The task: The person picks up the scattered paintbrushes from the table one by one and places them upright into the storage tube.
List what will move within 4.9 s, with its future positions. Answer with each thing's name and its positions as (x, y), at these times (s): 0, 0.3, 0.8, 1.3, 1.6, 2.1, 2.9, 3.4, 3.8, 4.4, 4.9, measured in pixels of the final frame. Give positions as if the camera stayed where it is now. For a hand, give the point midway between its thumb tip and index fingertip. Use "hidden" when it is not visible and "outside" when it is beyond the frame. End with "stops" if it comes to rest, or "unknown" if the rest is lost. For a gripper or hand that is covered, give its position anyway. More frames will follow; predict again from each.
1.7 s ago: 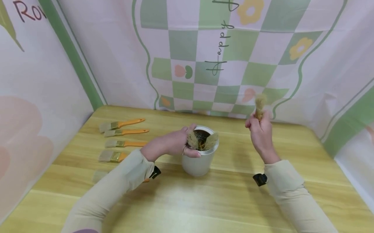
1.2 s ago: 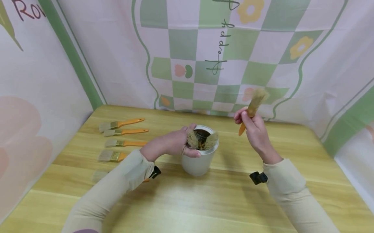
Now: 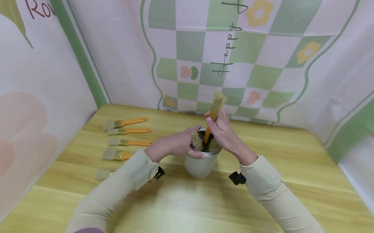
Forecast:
orange-handled paintbrush: (213, 119) (209, 135) stops
orange-handled paintbrush: (108, 174) (108, 174) (108, 174) (108, 174) (108, 174) (108, 174) (108, 174) (108, 174) (108, 174) (136, 179) (135, 183)
left hand: (210, 140) (211, 140) (211, 140) (212, 140) (212, 141) (213, 142) (212, 141) (210, 142) (171, 153) (137, 178) (138, 181)
right hand: (215, 115) (235, 113) (241, 124) (231, 135) (224, 142) (220, 142) stops

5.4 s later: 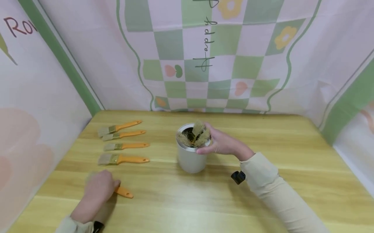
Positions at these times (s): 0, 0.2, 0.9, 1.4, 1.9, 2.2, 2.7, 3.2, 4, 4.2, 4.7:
orange-handled paintbrush: (117, 190) (117, 189) (115, 184) (111, 183) (109, 179) (114, 169) (124, 143) (149, 124) (171, 108) (178, 105) (188, 107)
left hand: (123, 184) (121, 188) (123, 188) (119, 187) (116, 183) (122, 172) (133, 149) (159, 131) (181, 115) (188, 112) (198, 116)

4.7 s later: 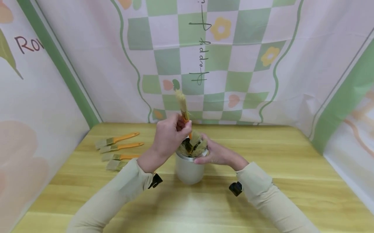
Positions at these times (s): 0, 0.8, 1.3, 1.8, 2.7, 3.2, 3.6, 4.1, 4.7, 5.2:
orange-handled paintbrush: (185, 116) (189, 122) (189, 123) (190, 137) stops
wide orange-handled paintbrush: (118, 166) (118, 166) (118, 166) (118, 166) (134, 167) (134, 167) (136, 167) (124, 177) (118, 174) (121, 173)
left hand: (195, 124) (198, 129) (197, 130) (191, 126) (136, 165) (136, 166) (139, 167) (131, 173) (124, 177) (129, 175)

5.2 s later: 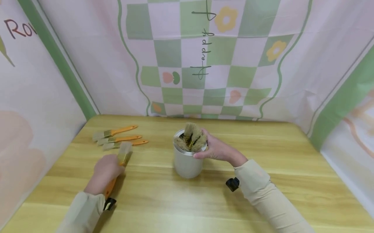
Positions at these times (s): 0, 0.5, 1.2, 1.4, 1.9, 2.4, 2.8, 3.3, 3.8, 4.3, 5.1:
wide orange-handled paintbrush: (119, 169) (127, 152) (145, 127) (155, 118) (170, 108) (183, 107) (191, 116) (191, 119) (194, 120) stops
left hand: (127, 170) (135, 158) (150, 134) (163, 127) (179, 117) (192, 115) (200, 123) (198, 128) (188, 124) (165, 129) (142, 140)

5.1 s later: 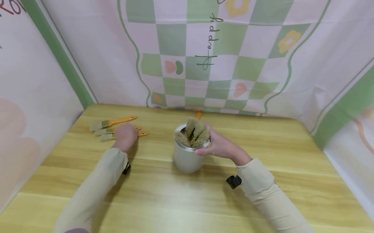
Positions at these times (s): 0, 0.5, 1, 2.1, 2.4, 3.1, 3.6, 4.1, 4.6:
orange-handled paintbrush: (120, 136) (122, 137) (118, 143) (122, 143) (130, 138) (149, 103) (167, 99) (182, 106) (188, 112)
left hand: (141, 134) (134, 137) (128, 143) (133, 141) (139, 137) (163, 108) (181, 105) (193, 111) (197, 118)

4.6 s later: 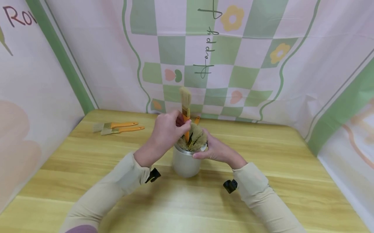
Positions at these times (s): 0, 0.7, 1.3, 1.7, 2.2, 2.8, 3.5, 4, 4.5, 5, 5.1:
orange-handled paintbrush: (186, 116) (188, 132) stops
narrow orange-handled paintbrush: (122, 129) (122, 129) (122, 129) (121, 129) (122, 129) (123, 129) (112, 147) (118, 140) (124, 133) (138, 115) (141, 114)
left hand: (195, 123) (189, 124) (146, 129) (127, 134) (126, 132) (127, 131) (123, 142) (124, 144) (142, 129) (159, 114) (161, 113)

